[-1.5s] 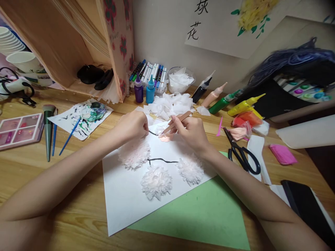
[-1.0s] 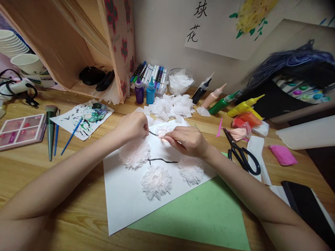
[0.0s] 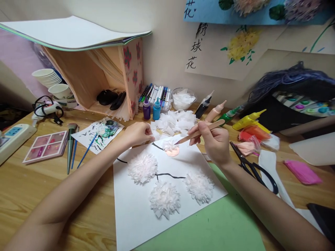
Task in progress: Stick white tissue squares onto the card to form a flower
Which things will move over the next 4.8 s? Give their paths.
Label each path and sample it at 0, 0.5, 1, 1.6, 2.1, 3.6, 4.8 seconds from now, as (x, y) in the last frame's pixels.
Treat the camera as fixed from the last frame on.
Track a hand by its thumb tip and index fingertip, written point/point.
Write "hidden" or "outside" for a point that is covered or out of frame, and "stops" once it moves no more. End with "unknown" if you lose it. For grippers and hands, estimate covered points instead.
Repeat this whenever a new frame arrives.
wooden craft stick: (200, 132) (187, 141) (192, 143) (186, 143) (187, 137) (189, 135) (199, 135)
white tissue square: (154, 135) (168, 143) (176, 148) (171, 147) stops
left hand: (154, 138)/(149, 138) (166, 143)/(164, 145) (172, 149)/(172, 150) (158, 141)/(157, 142) (156, 144)/(156, 144) (155, 144)/(156, 144) (151, 129)/(150, 130)
right hand: (201, 124)/(188, 134) (182, 137)/(180, 148) (187, 139)/(185, 150) (181, 141)/(179, 147) (182, 133)/(180, 143) (184, 128)/(184, 142) (198, 127)/(190, 140)

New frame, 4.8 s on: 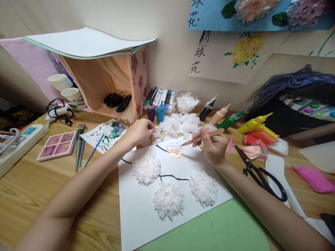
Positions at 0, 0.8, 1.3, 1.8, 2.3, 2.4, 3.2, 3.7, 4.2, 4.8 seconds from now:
wooden craft stick: (203, 137) (196, 144) (197, 144) (193, 142) (190, 141) (193, 140) (200, 143) (182, 150) (181, 152) (185, 146)
white tissue square: (157, 132) (168, 154) (167, 153) (174, 148) (176, 149) (176, 148) (167, 161) (168, 159) (170, 153) (172, 150)
left hand: (155, 130)/(154, 132) (169, 150)/(170, 151) (163, 152)/(167, 148) (169, 148)/(172, 143) (171, 146)/(175, 142) (172, 144)/(175, 143) (163, 156)/(165, 158) (166, 154)/(167, 156) (169, 148)/(169, 151) (170, 148)/(168, 150)
right hand: (201, 129)/(193, 142) (192, 139)/(185, 150) (193, 137)/(187, 150) (181, 143)/(179, 145) (179, 145)/(180, 149) (180, 144)/(181, 148) (195, 133)/(184, 143) (178, 144)/(181, 154) (182, 147)/(180, 156) (177, 141)/(183, 152)

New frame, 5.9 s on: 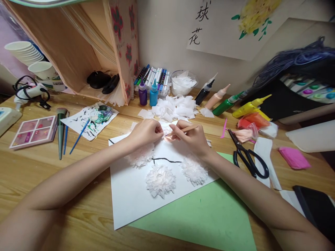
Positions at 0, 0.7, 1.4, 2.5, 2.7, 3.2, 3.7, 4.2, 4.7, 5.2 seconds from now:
wooden craft stick: (180, 132) (182, 125) (194, 118) (190, 124) (190, 125) (193, 125) (184, 133) (185, 132) (189, 133) (184, 136)
white tissue square: hidden hidden (136, 125) (160, 142) (160, 143) (165, 140) (169, 134) stops
left hand: (163, 133)/(160, 137) (162, 132)/(160, 136) (137, 125)/(133, 125) (159, 145)/(158, 144) (157, 147)/(156, 148) (160, 143)/(161, 145) (164, 134)/(162, 135) (169, 138)/(161, 137) (164, 137)/(163, 138) (165, 134)/(163, 135)
right hand: (171, 126)/(177, 138) (168, 123)/(173, 134) (187, 111)/(181, 123) (180, 119)/(178, 133) (180, 119)/(177, 132) (181, 121)/(180, 135) (173, 130)/(181, 141) (174, 129)/(182, 140) (179, 128)/(184, 141) (174, 132)/(182, 143)

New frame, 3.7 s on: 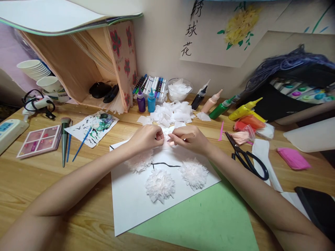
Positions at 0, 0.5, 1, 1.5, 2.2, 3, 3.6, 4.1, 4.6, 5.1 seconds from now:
wooden craft stick: (181, 137) (182, 137) (185, 138) (181, 141) (179, 128) (183, 134) (184, 136) (182, 137) (187, 127) (191, 123)
left hand: (162, 139)/(160, 141) (167, 143)/(159, 142) (162, 142)/(161, 143) (164, 139)/(161, 141) (151, 134)/(151, 135) (152, 134)/(151, 136) (151, 134)/(151, 136) (151, 134)/(152, 135) (150, 134)/(151, 135) (148, 126)/(144, 121)
right hand: (170, 135)/(178, 145) (171, 134)/(179, 145) (175, 133)/(181, 145) (171, 137)/(180, 147) (170, 124)/(171, 137) (176, 137)/(173, 143) (180, 140)/(173, 145) (176, 140)/(172, 144) (180, 132)/(177, 136) (182, 126)/(179, 131)

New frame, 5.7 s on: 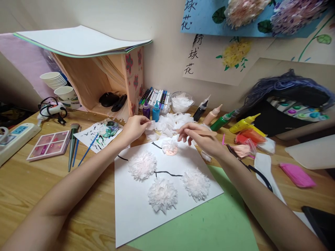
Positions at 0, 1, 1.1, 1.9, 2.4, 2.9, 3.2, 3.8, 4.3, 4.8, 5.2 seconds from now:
wooden craft stick: (198, 132) (196, 134) (197, 134) (190, 139) (194, 133) (191, 139) (190, 143) (189, 150) (186, 151) (183, 143) (186, 141)
white tissue square: (152, 125) (169, 137) (169, 137) (173, 139) (171, 136) (172, 138) (172, 145) (172, 151) (170, 149) (167, 146) (167, 146)
left hand: (151, 122)/(151, 124) (166, 141)/(167, 137) (164, 138)/(163, 138) (174, 144)/(171, 136) (171, 141)/(168, 134) (174, 142)/(173, 135) (172, 144)/(169, 145) (167, 151)/(168, 153) (167, 149)/(166, 149) (154, 146)/(155, 146) (155, 146)/(155, 147)
right hand: (184, 131)/(179, 135) (180, 132)/(188, 132) (181, 131)/(188, 132) (176, 139)/(183, 137) (181, 131)/(189, 132) (173, 141)/(184, 140) (173, 146)/(181, 143) (175, 149)/(180, 158) (173, 147)/(178, 155) (175, 135)/(177, 147) (178, 132)/(179, 145)

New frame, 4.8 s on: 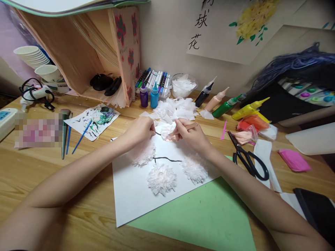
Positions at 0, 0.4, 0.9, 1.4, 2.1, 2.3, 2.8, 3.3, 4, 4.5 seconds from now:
wooden craft stick: (184, 129) (186, 127) (183, 132) (187, 128) (179, 137) (179, 132) (202, 130) (195, 142) (196, 145) (181, 144)
white card with tissue flowers: (161, 169) (161, 169) (161, 169) (161, 169) (161, 169) (161, 169) (161, 169) (156, 170) stops
white tissue square: hidden hidden hidden hidden hidden hidden (151, 121) (154, 123) (161, 125) (155, 143)
left hand: (152, 133)/(153, 133) (153, 133)/(153, 134) (152, 133)/(153, 134) (152, 133)/(153, 133) (152, 133)/(153, 134) (152, 133)/(153, 134) (149, 122)/(146, 124) (152, 127)/(151, 126) (160, 123)/(158, 120) (154, 140)/(154, 138)
right hand: (175, 120)/(177, 134) (179, 117)/(179, 131) (172, 125)/(176, 137) (181, 117)/(180, 132) (173, 130)/(179, 141) (170, 124)/(175, 137) (197, 119)/(195, 134) (193, 130)/(192, 143) (195, 133)/(192, 146) (172, 139)/(175, 148)

